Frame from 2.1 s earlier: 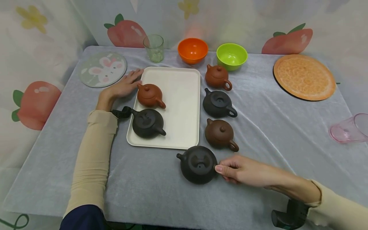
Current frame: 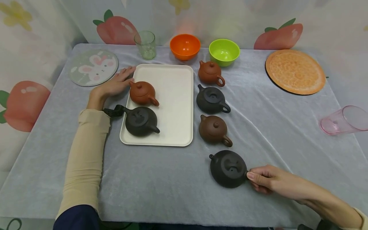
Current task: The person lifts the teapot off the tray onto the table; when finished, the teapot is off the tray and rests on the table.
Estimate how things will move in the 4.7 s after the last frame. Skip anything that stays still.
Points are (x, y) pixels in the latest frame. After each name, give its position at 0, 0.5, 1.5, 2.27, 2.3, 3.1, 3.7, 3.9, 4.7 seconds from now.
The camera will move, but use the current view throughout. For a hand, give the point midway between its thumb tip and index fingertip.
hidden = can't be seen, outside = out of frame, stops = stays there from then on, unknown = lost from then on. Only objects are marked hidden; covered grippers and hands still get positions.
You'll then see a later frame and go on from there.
black clay teapot: (228, 169) (238, 167) (254, 154) (254, 140) (254, 139) (255, 122) (253, 111) (253, 107) (249, 95)
right hand: (256, 185) (267, 185) (282, 173) (279, 157) (278, 157) (275, 137) (272, 124) (271, 118) (264, 103)

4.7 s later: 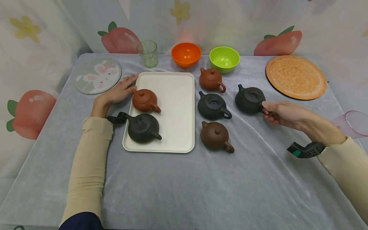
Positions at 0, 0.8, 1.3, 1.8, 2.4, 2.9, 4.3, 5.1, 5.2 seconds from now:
black clay teapot: (250, 100) (242, 90) (239, 86) stops
right hand: (265, 108) (256, 97) (253, 93) (252, 91) (254, 91) (256, 91) (239, 160) (219, 177) (215, 177)

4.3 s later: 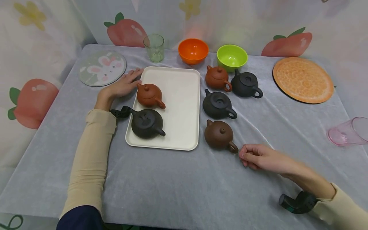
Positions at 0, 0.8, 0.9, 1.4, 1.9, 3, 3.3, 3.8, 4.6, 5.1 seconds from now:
right hand: (243, 161) (222, 177) (218, 177) (205, 157) (198, 133) (172, 108) (167, 106) (160, 104) (158, 103) (161, 101)

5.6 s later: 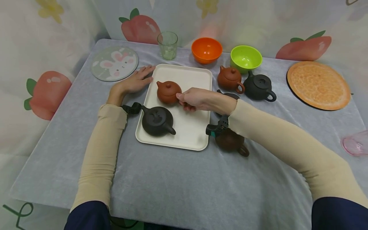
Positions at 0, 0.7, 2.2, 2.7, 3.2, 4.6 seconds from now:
red-brown clay teapot: (169, 93) (180, 96) (186, 104) (188, 108) (187, 113) (187, 130)
right hand: (180, 100) (192, 104) (202, 114) (206, 118) (206, 123) (209, 141)

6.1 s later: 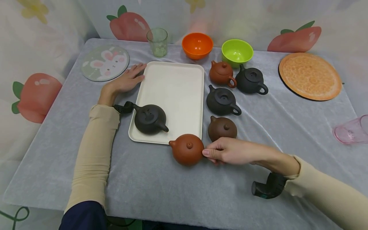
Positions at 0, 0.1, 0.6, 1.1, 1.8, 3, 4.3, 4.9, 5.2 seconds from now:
red-brown clay teapot: (187, 149) (189, 150) (194, 153) (199, 157) (207, 159) (222, 164) (241, 167) (248, 166) (257, 160)
right hand: (212, 161) (213, 162) (218, 166) (223, 170) (230, 174) (245, 181) (264, 186) (273, 186) (281, 180)

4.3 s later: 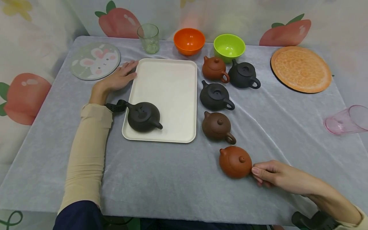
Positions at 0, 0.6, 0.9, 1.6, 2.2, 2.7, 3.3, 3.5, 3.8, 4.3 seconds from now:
red-brown clay teapot: (235, 162) (243, 161) (251, 154) (253, 136) (250, 124) (248, 113) (248, 103) (248, 101) stops
right hand: (258, 180) (267, 179) (275, 173) (274, 155) (267, 141) (264, 129) (261, 116) (261, 114) stops

